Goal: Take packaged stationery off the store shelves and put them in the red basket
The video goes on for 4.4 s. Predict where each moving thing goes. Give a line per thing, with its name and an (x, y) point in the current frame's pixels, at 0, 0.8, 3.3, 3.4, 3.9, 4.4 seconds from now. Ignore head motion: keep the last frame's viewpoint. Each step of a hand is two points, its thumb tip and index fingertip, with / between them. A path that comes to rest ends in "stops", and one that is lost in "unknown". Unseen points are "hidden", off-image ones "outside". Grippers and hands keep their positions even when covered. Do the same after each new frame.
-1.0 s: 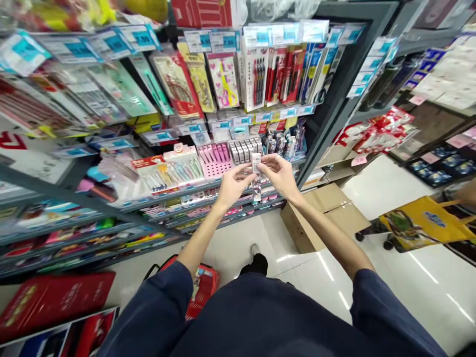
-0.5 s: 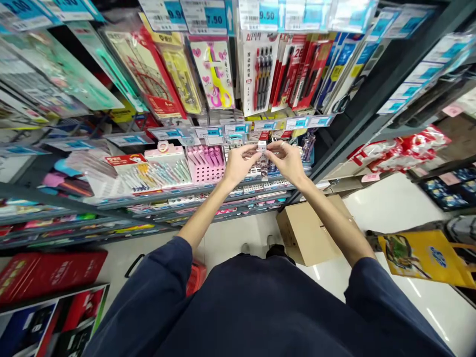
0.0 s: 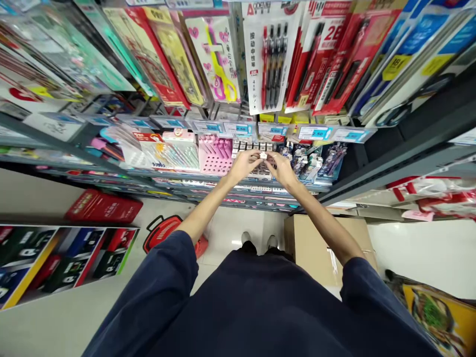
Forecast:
clear panda stationery pack with green item: hidden hidden (161, 242) (161, 242) (174, 234) (107, 255)
left hand: (261, 160)/(263, 153) (258, 163)/(263, 158) (144, 290)/(147, 293) (138, 286)/(144, 289) (162, 261)/(166, 261) (108, 262)/(115, 259)

